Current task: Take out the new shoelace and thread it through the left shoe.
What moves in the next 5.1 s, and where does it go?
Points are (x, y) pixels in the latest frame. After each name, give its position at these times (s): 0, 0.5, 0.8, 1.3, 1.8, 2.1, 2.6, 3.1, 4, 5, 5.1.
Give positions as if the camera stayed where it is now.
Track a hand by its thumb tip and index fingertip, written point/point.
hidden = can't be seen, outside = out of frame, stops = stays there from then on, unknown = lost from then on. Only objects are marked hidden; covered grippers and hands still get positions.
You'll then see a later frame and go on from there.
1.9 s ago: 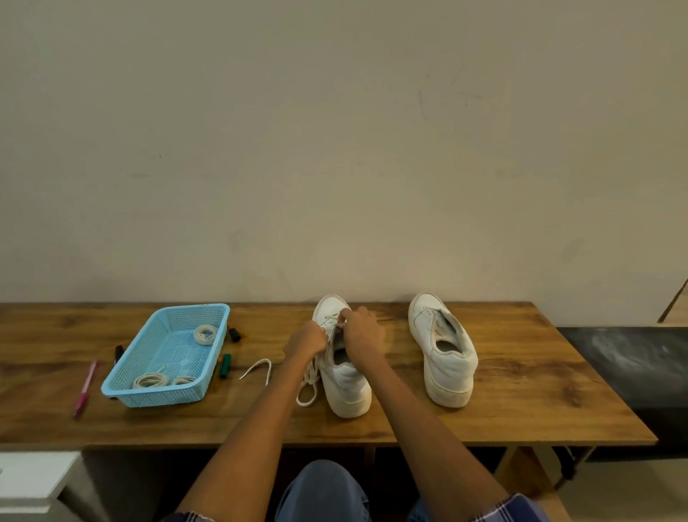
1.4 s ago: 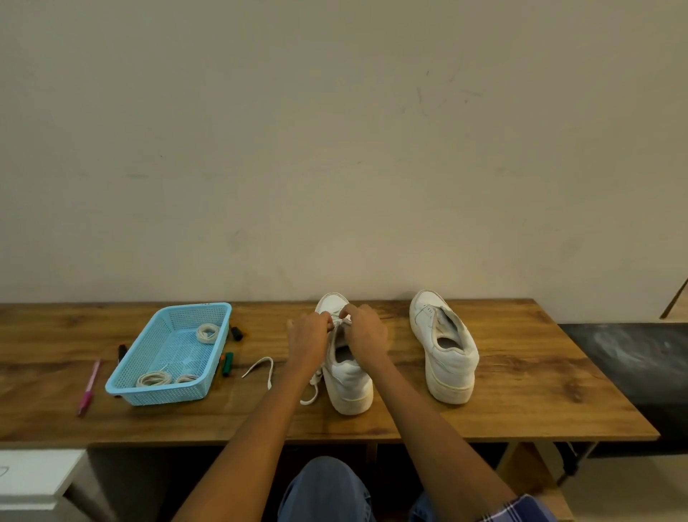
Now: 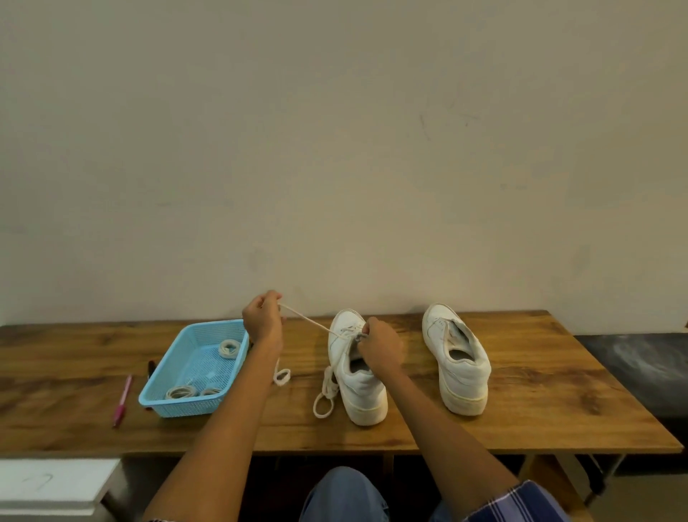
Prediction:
white shoelace: (317, 325) (327, 361) (330, 331) (327, 364) (325, 369) (328, 382) (318, 374) (316, 370) (318, 367) (358, 330) (372, 326)
left hand: (277, 296)/(283, 299) (315, 293)/(313, 275) (296, 332)/(300, 337) (358, 305)/(360, 329) (344, 326)/(347, 327) (334, 325)/(338, 323) (353, 328)/(356, 328) (354, 326)/(358, 334) (356, 327)/(361, 335) (356, 339)/(347, 325) (355, 339)/(346, 324)
right hand: (367, 336)/(366, 331) (313, 324)/(317, 325) (376, 296)/(380, 304) (356, 326)/(365, 325) (371, 323)/(367, 318) (361, 333)/(364, 341) (375, 329)/(369, 337) (375, 329)/(368, 338) (373, 325)/(366, 340) (370, 316)/(387, 331) (418, 287)/(409, 304)

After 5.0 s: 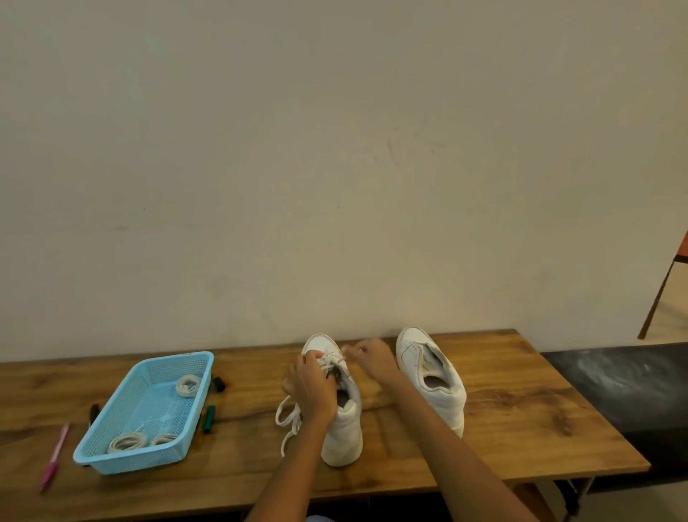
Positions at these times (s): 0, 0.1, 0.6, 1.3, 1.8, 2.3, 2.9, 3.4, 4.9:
white shoelace: (331, 361) (346, 356) (332, 363) (330, 361) (328, 364) (334, 362) (341, 351) (323, 367) (322, 361)
left hand: (329, 370)/(319, 355) (328, 370)/(318, 354) (327, 375)/(315, 355) (316, 360)/(318, 381) (301, 372)/(302, 380) (325, 366)/(325, 384) (322, 361)/(324, 368) (314, 365)/(322, 369) (320, 361)/(323, 365)
right hand: (344, 345)/(362, 361) (392, 313)/(383, 331) (342, 355)/(347, 362) (341, 359)/(343, 363) (355, 372)/(357, 374) (360, 371)/(357, 379) (357, 345)/(356, 341) (331, 363)/(325, 364) (330, 360)/(328, 353)

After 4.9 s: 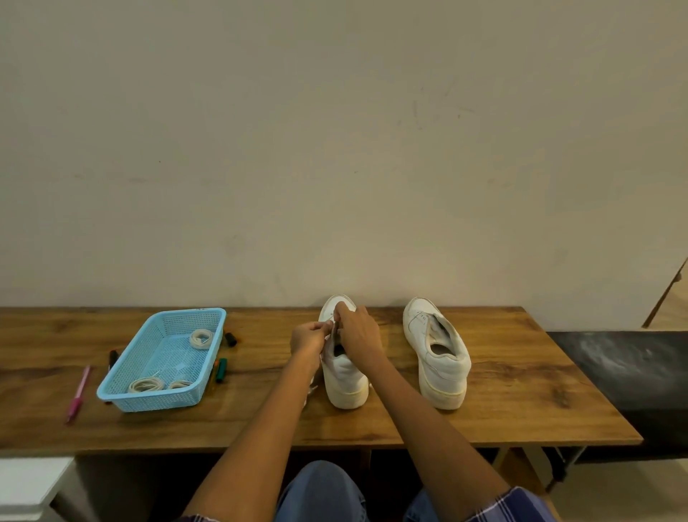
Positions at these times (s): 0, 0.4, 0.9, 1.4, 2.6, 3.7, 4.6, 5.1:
white shoelace: (332, 323) (323, 325) (328, 323) (323, 329) (307, 372) (314, 320) (323, 345) (316, 351)
left hand: (330, 323)/(332, 327) (281, 295)/(292, 299) (290, 293)/(296, 289) (306, 297)/(315, 298) (315, 349)/(309, 350) (320, 283)/(326, 256) (346, 278)/(357, 291) (343, 301)/(346, 304)
right hand: (340, 322)/(338, 315) (358, 332)/(362, 335) (362, 338)/(366, 336) (360, 339)/(366, 338) (361, 327)/(360, 321) (316, 300)/(323, 280) (349, 293)/(353, 289) (351, 292)/(355, 293)

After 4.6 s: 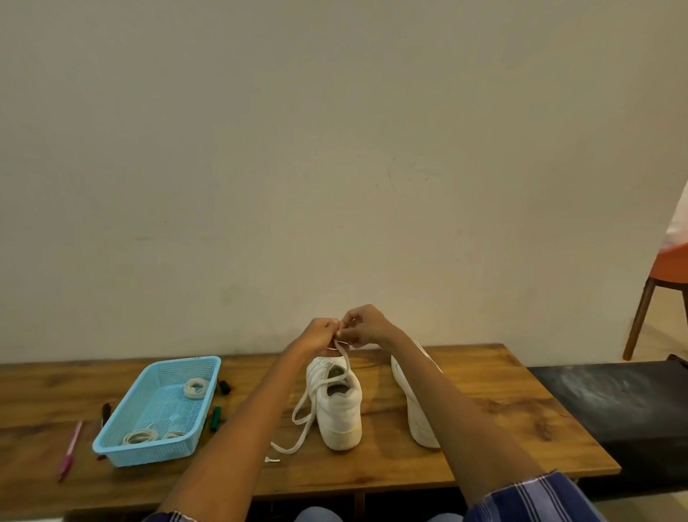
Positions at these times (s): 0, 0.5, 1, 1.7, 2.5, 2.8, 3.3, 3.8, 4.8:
white shoelace: (315, 387) (309, 394) (299, 405) (301, 403) (302, 403) (301, 407) (336, 363) (334, 360) (330, 364)
left hand: (335, 322)/(345, 334) (333, 344)/(336, 347) (330, 358)/(331, 352) (333, 358)/(331, 358) (334, 361)/(340, 371) (339, 368)/(332, 355) (341, 369)/(326, 350) (340, 370)/(325, 351) (318, 372)/(319, 385)
right hand: (338, 336)/(342, 333) (340, 335)/(344, 336) (343, 364)/(345, 370) (351, 363)/(346, 369) (345, 358)/(345, 365) (357, 354)/(351, 362) (348, 371)/(367, 380) (342, 350)/(351, 353) (349, 360)/(353, 365)

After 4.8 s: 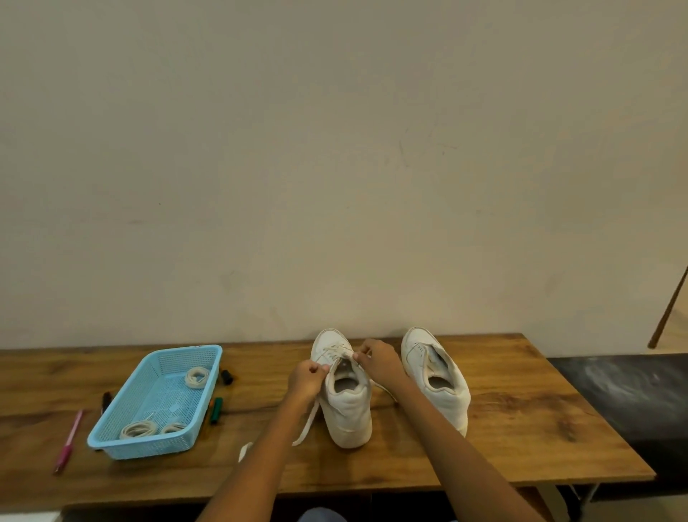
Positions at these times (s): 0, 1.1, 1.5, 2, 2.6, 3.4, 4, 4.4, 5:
white shoelace: (335, 355) (329, 334) (329, 313) (330, 276) (346, 252) (348, 254) stops
left hand: (323, 364)/(324, 377) (320, 293)/(337, 275) (318, 213)/(333, 227) (327, 132)/(343, 141) (349, 107)/(362, 120) (346, 115)/(348, 116) (357, 112)/(357, 115) (359, 106)/(336, 95) (334, 121)/(342, 116)
right hand: (356, 351)/(360, 356) (355, 294)/(347, 292) (358, 229)/(355, 221) (355, 122)/(364, 116) (360, 114)/(373, 93) (362, 112)/(394, 80) (374, 112)/(397, 75) (355, 139)/(360, 143) (361, 138)/(360, 144)

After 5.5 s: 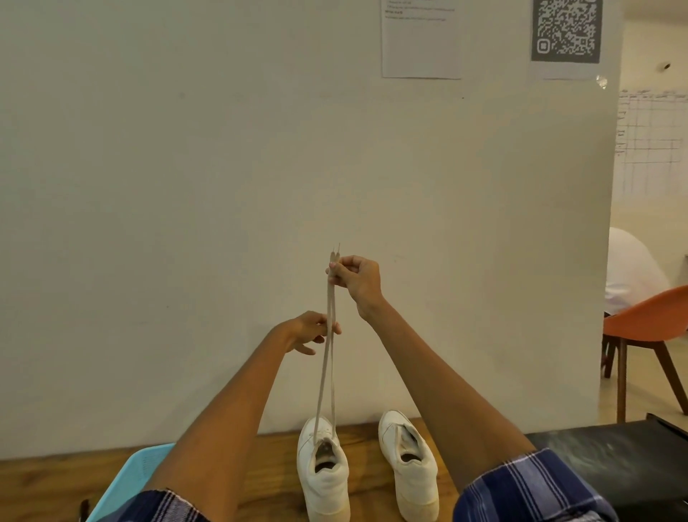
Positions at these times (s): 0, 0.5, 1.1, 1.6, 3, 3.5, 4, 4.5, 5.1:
white shoelace: (329, 347) (335, 365) (347, 422) (326, 417) (320, 435) (327, 432) (328, 433) (330, 419) (330, 436)
left hand: (329, 329)/(339, 336) (270, 351)/(273, 355) (309, 444)/(312, 445) (329, 427)/(325, 435) (319, 424)/(324, 433) (318, 431)/(322, 428) (321, 429)/(325, 427) (320, 428)/(325, 429) (318, 430)/(322, 432)
right hand: (332, 266)/(331, 266) (368, 276)/(368, 272) (326, 349)/(324, 349) (327, 359)/(324, 362) (325, 426)/(319, 424) (335, 441)/(324, 441) (329, 430)/(327, 432) (337, 383)/(339, 370) (342, 423)/(351, 407)

